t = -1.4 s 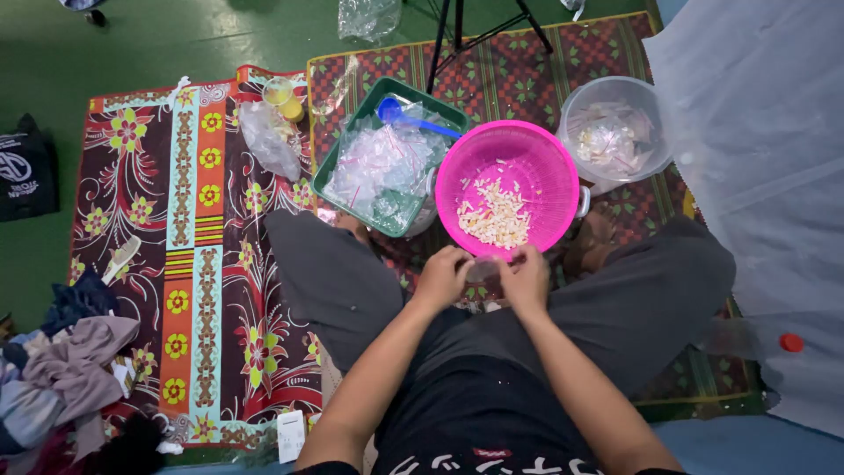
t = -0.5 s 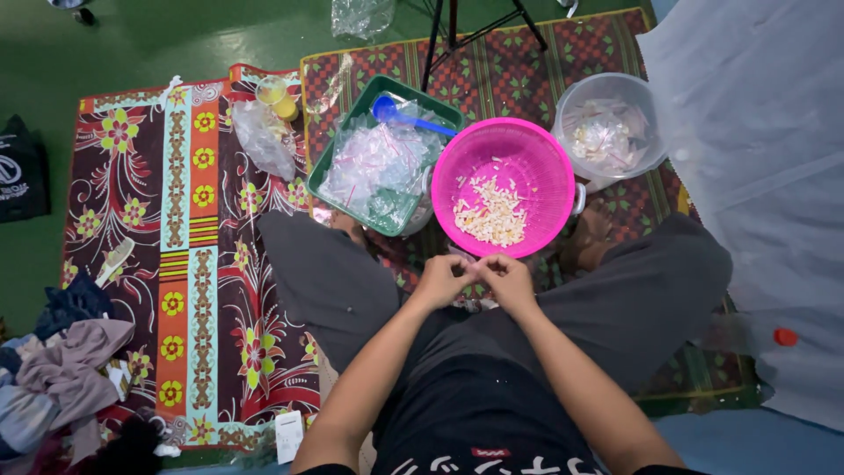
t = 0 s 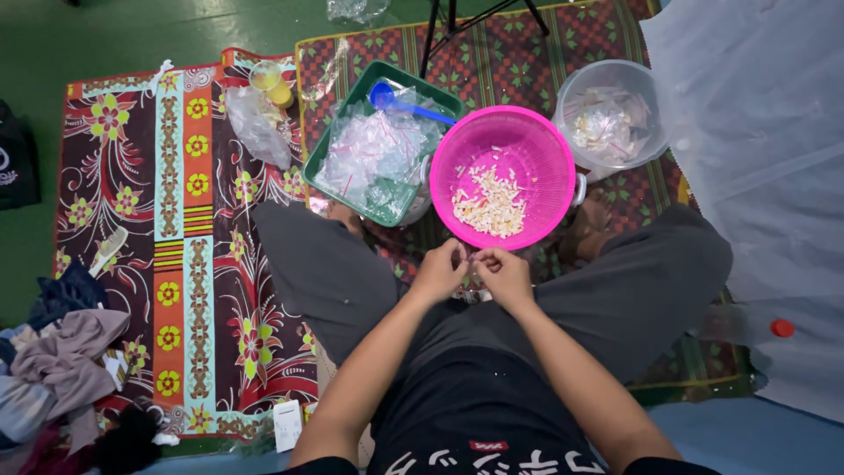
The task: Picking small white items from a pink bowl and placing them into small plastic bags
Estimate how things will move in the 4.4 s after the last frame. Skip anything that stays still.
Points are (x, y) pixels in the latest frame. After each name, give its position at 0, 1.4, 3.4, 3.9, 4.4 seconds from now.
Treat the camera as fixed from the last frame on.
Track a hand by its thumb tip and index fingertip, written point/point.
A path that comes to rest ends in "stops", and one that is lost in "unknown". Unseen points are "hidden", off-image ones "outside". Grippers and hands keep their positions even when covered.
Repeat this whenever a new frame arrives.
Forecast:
small clear zip bag: (470, 264) (476, 260) hidden (447, 189) (451, 197)
right hand: (475, 268)/(476, 260) (484, 259)/(487, 250) (502, 255)/(505, 238) (482, 247)/(477, 243) (466, 259)/(457, 250)

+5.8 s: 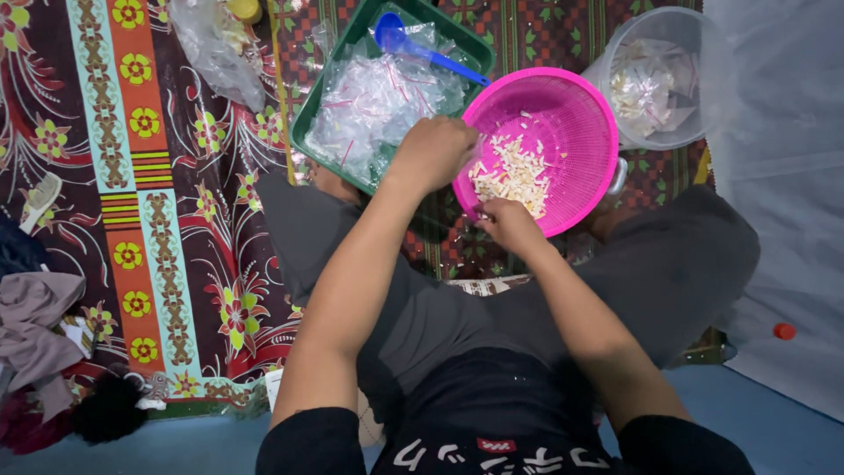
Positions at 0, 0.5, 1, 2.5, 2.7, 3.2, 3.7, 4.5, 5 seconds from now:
small clear zip bag: (477, 146) (494, 144) (506, 154) (502, 166) (509, 156) (510, 160) (508, 160) hidden hidden
pinch of small white pieces: hidden (530, 166) (515, 146) (523, 171) (528, 163) (536, 166) (538, 165) hidden hidden
left hand: (469, 153)/(469, 146) (484, 152)/(481, 144) (493, 161)/(490, 156) (493, 170)/(495, 161) (496, 164)/(500, 151) (493, 166)/(491, 160) (496, 170)/(493, 156) (413, 129)/(411, 101) (401, 135)/(404, 128)
right hand: (477, 227)/(485, 222) (542, 172)/(530, 154) (535, 154)/(522, 139) (504, 182)/(503, 156) (500, 169)/(498, 153) (506, 169)/(507, 163) (512, 171)/(511, 165) (585, 130)/(586, 120) (553, 138)/(551, 132)

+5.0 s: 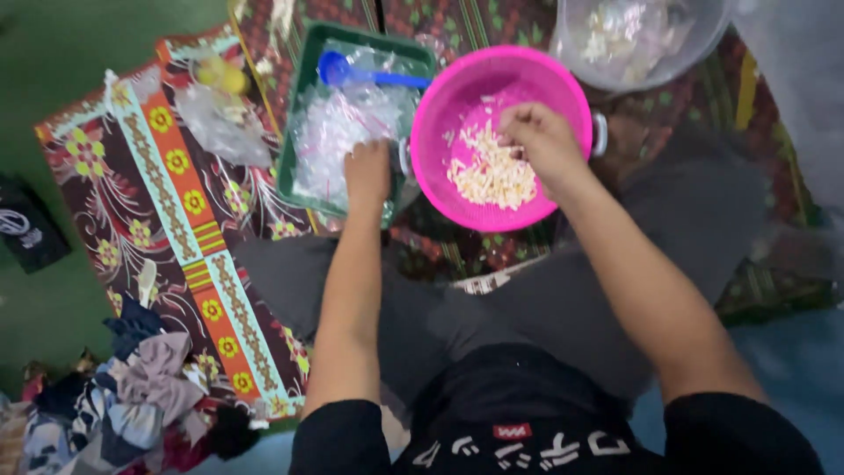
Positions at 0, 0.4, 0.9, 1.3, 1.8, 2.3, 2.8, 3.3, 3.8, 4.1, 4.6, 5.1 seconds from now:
small clear zip bag: hidden hidden (454, 151) (478, 157) (466, 138) (473, 139) (475, 143) (477, 163) (484, 164) (485, 170) (477, 159) (465, 159)
left hand: (384, 154)/(388, 145) (382, 155)/(385, 160) (444, 155)/(438, 151) (466, 162)/(466, 150) (443, 139)/(443, 136) (444, 144)/(443, 133) (471, 171)/(471, 164) (471, 167)/(468, 158) (462, 179)/(474, 172) (475, 181)/(475, 174) (465, 168)/(462, 165) (459, 174)/(456, 172)
right hand: (505, 125)/(506, 118) (484, 135)/(485, 130) (459, 165)/(463, 121) (487, 148)/(487, 144) (489, 148)/(494, 136) (496, 143)/(508, 127) (475, 160)/(488, 149) (481, 165)/(480, 153) (494, 170)/(489, 159) (500, 167)/(493, 160) (490, 151)/(492, 147) (501, 198)/(492, 180)

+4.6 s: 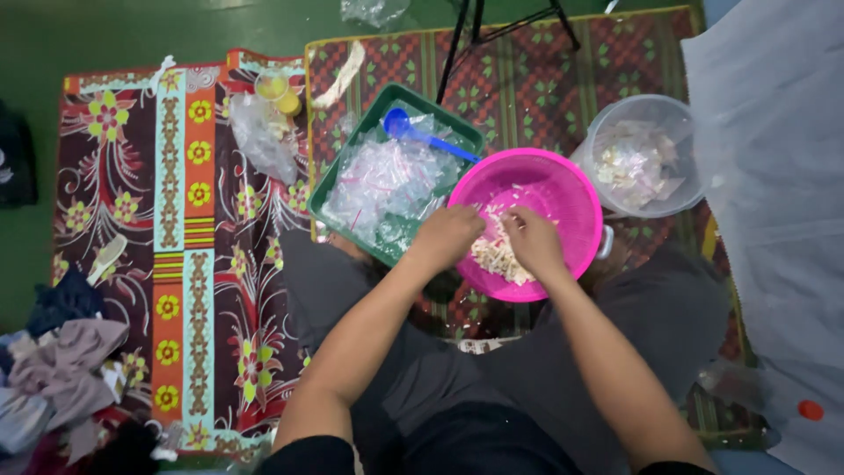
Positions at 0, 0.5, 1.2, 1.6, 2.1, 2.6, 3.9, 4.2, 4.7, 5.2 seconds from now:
small clear zip bag: (491, 226) (482, 223) (480, 225) (479, 225) (470, 226) (476, 222) (481, 216) stops
pinch of small white pieces: hidden hidden hidden hidden hidden (528, 218) hidden (502, 223) (509, 220) (510, 221)
left hand: (479, 231)/(475, 228) (474, 234)/(472, 232) (472, 233)/(469, 230) (470, 230)/(466, 228) (460, 229)/(458, 225) (466, 229)/(460, 223) (469, 226)/(471, 219) (472, 226)/(470, 220) (475, 224)/(476, 203) (476, 221)/(471, 214)
right hand: (504, 222)/(504, 219) (497, 268)/(491, 250) (488, 245)/(489, 247) (486, 261)/(490, 254) (496, 257)/(494, 246) (522, 232)/(522, 215) (491, 221)/(493, 217) (499, 231)/(490, 211) (487, 221)/(485, 213) (486, 223)/(486, 214)

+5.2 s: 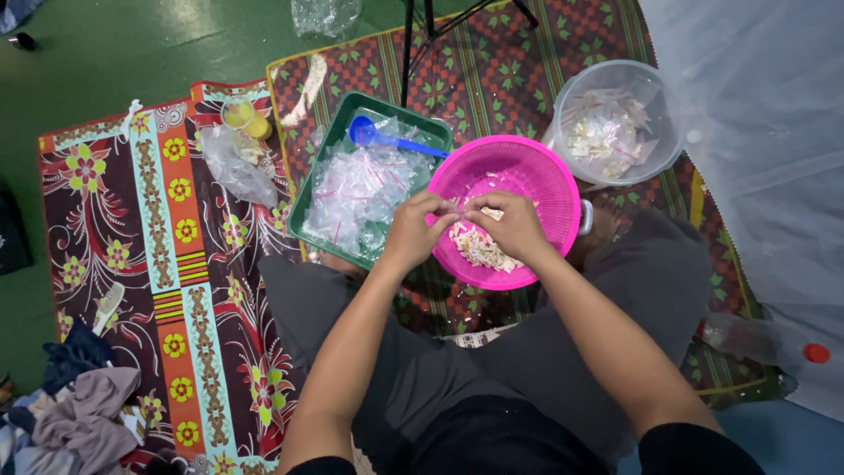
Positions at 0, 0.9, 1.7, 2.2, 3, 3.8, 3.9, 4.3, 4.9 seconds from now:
small clear zip bag: (466, 211) (465, 214) (465, 222) (535, 156) hidden hidden hidden hidden hidden
small clear zip bag: hidden hidden hidden hidden hidden hidden hidden (452, 209) (467, 196)
pinch of small white pieces: (492, 214) (495, 213) (487, 221) (529, 156) hidden hidden hidden hidden hidden
left hand: (459, 218)/(452, 212) (455, 217)/(452, 215) (451, 231)/(449, 225) (435, 246)/(432, 232) (371, 229)/(370, 224) (370, 226)/(371, 229) (373, 222)/(371, 222) (432, 224)/(425, 221) (451, 221)/(444, 207)
right hand: (469, 218)/(467, 209) (471, 217)/(472, 212) (467, 227)/(469, 223) (560, 167)/(568, 167) (535, 180)/(531, 174) (516, 186)/(518, 185) (509, 189)/(510, 187) (458, 222)/(458, 200) (484, 190)/(487, 190)

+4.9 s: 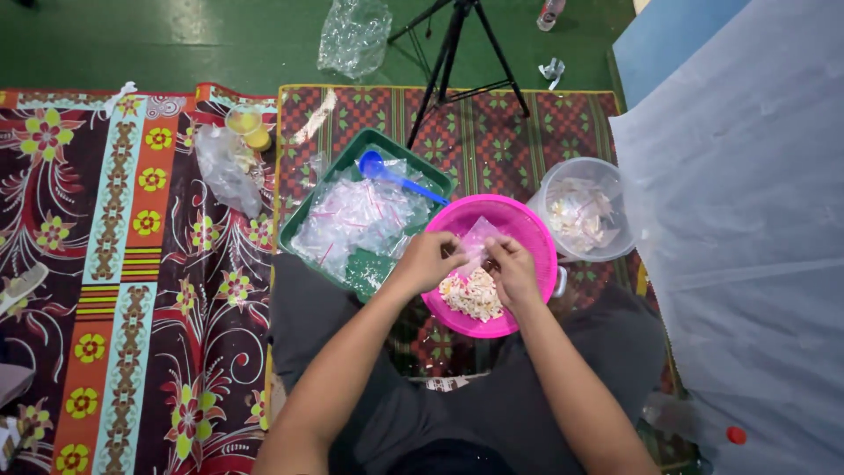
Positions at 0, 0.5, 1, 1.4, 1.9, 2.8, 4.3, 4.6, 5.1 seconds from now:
small clear zip bag: (477, 243) (480, 247) (470, 266) (471, 252) (461, 257) (466, 275) (452, 263) (451, 265) (459, 268)
pinch of small white pieces: hidden hidden hidden hidden hidden hidden hidden (467, 279) (487, 260)
left hand: (465, 262)/(458, 248) (472, 275)/(465, 251) (463, 257)/(465, 252) (451, 250)/(451, 248) (465, 278)/(462, 272) (448, 278)/(459, 275) (447, 271)/(443, 267) (446, 270)/(445, 267) (453, 274)/(452, 268)
right hand: (490, 241)/(492, 241) (498, 242)/(501, 238) (477, 270)/(479, 259) (486, 264)/(499, 248) (469, 271)/(473, 263) (475, 275)/(471, 267) (461, 308)/(457, 303) (472, 287)/(465, 275) (485, 267)/(481, 256)

